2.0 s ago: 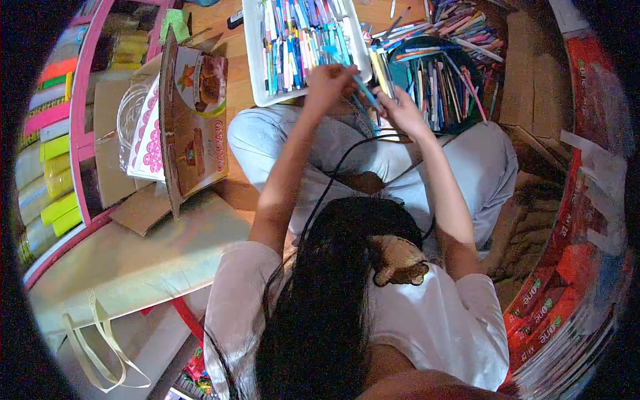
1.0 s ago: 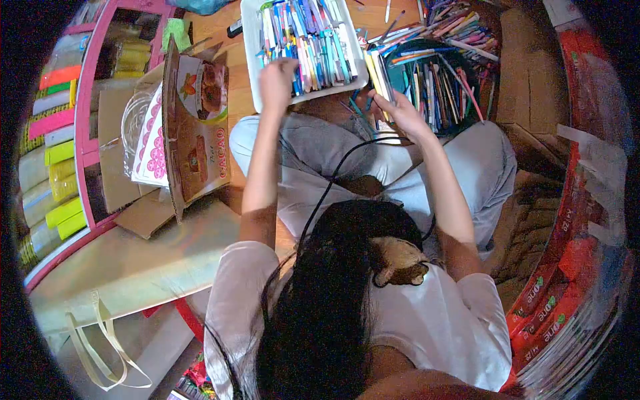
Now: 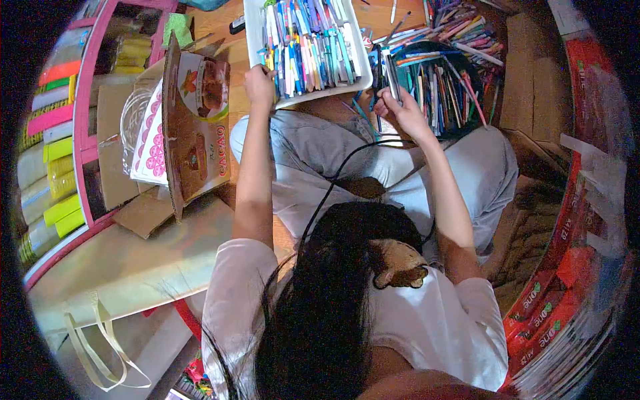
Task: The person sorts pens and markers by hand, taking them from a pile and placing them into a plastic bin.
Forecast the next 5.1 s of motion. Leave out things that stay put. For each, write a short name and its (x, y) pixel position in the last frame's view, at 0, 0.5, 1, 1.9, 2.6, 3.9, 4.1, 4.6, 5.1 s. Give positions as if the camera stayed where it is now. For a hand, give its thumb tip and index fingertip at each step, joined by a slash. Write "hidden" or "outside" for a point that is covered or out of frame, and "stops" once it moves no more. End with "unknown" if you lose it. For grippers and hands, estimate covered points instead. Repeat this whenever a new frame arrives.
small bunch of pens: (391, 77) (377, 90) (395, 81) (360, 99) (314, 65) hidden hidden hidden hidden
bunch of blue and patterned pens: hidden hidden hidden hidden hidden (400, 85) (378, 92) (403, 90) (398, 87)
white and grey marker: (391, 75) (371, 85) (272, 29) hidden hidden hidden hidden hidden hidden
blue pen: hidden hidden hidden hidden hidden (398, 77) (372, 82) (319, 16) (329, 13)
left hand: (275, 73)/(266, 74) (367, 86)/(365, 89) (274, 23)/(269, 24) (269, 48)/(268, 47) (280, 39)/(282, 39) (313, 47)/(317, 43) (367, 82)/(359, 83) outside/(310, 7) (329, 1)/(324, 3)
right hand: (383, 94)/(379, 94) (370, 107)/(366, 111) (386, 91)/(381, 103) (353, 90)/(353, 90) (314, 68)/(321, 67) (391, 81)/(390, 87) (365, 92)/(367, 93) (399, 83)/(395, 95) (393, 78)/(389, 90)

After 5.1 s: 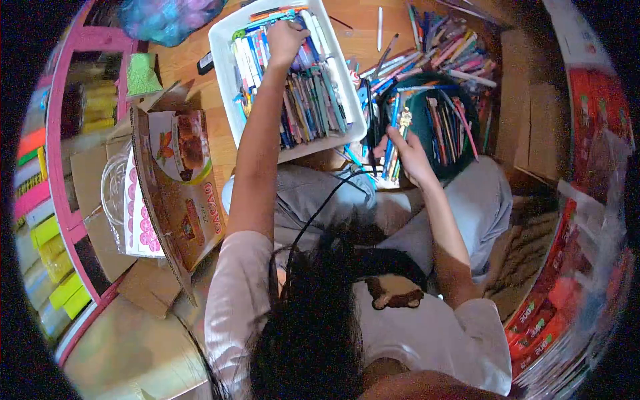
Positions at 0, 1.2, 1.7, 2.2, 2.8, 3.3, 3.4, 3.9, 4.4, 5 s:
bunch of blue and patterned pens: (396, 138) (390, 136) (389, 138) (382, 146) (381, 143) (386, 146) (385, 150) (388, 145) (380, 144) (374, 155)
blue pen: (308, 45) (320, 41) (320, 39) (316, 34) (316, 34) (316, 34) (316, 34) (316, 34) (316, 34) hidden
slim white pen: hidden hidden hidden hidden hidden hidden (379, 142) (236, 80) (241, 71) hidden
left hand: (307, 32)/(302, 33) (319, 21)/(308, 20) (322, 27)/(313, 17) (374, 115)/(364, 113) (325, 86)/(314, 83) (356, 110)/(350, 107) (375, 138)/(369, 134) (223, 65)/(222, 66) (232, 62)/(233, 60) (363, 140)/(357, 136)
right hand: (391, 129)/(386, 142) (382, 130)/(376, 129) (380, 132)/(374, 134) (372, 145)/(367, 137) (373, 138)/(369, 135) (379, 142)/(369, 135) (378, 144)/(368, 137) (381, 136)/(375, 142) (375, 134)/(367, 140) (364, 147)/(357, 150)

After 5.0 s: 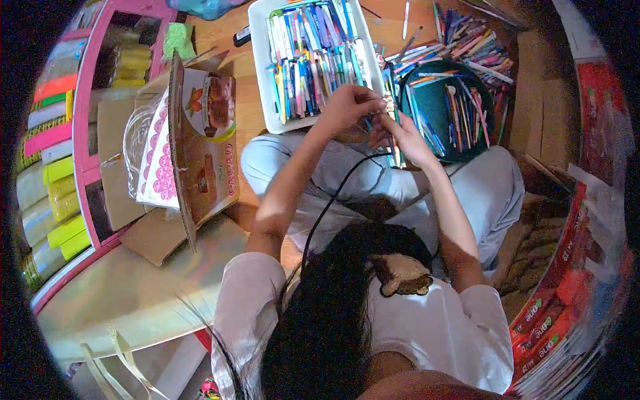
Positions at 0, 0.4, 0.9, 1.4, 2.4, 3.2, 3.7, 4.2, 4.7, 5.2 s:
bunch of blue and patterned pens: (392, 124) (396, 117) (396, 113) (376, 103) (274, 46) hidden hidden hidden hidden hidden
bunch of blue and pink pens: hidden hidden hidden hidden hidden (457, 106) (454, 114) (417, 98) (321, 93) (333, 80)
light pink pen: hidden hidden hidden hidden hidden hidden hidden (423, 104) (324, 83) (335, 65)
left hand: (382, 105)/(378, 104) (280, 36)/(283, 37) (267, 23)/(261, 19) (248, 52)/(250, 49) (271, 52)/(261, 46) (273, 43)/(266, 42) (265, 38)/(264, 35) (288, 37)/(291, 33) (319, 70)/(317, 76) (305, 51)/(306, 57)
right hand: (383, 115)/(376, 119) (391, 104)/(385, 109) (390, 102)/(385, 107) (372, 93)/(366, 94) (262, 39)/(267, 31) (449, 109)/(467, 97) (445, 113)/(454, 109) (413, 79)/(410, 83) (309, 78)/(309, 80) (325, 73)/(330, 69)

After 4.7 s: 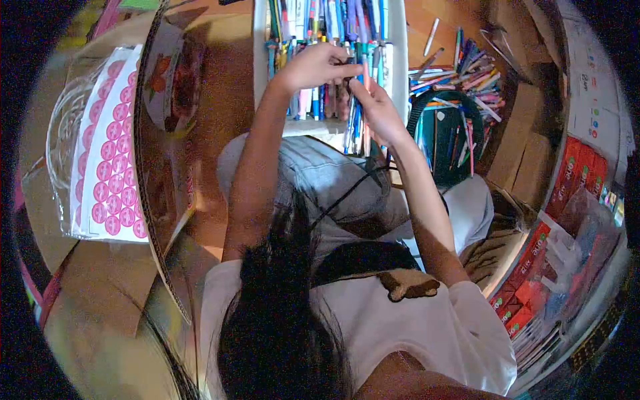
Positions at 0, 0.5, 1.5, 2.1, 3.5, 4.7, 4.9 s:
bunch of blue and pink pens: (358, 105) (364, 87) (375, 104) (370, 89) (309, 3) outside outside
light pink pen: (366, 95) (372, 71) (386, 91) (376, 74) outside outside outside
left hand: (358, 74)/(345, 76) (342, 41)/(332, 46) (295, 21)/(292, 19) (297, 12)/(296, 6) outside/(265, 2) (261, 7)/outside (274, 9)/(271, 2)
right hand: (350, 82)/(342, 81) (357, 77)/(361, 72) (372, 83)/(370, 89) (360, 65)/(353, 68) outside/(305, 0) outside (281, 1)/outside

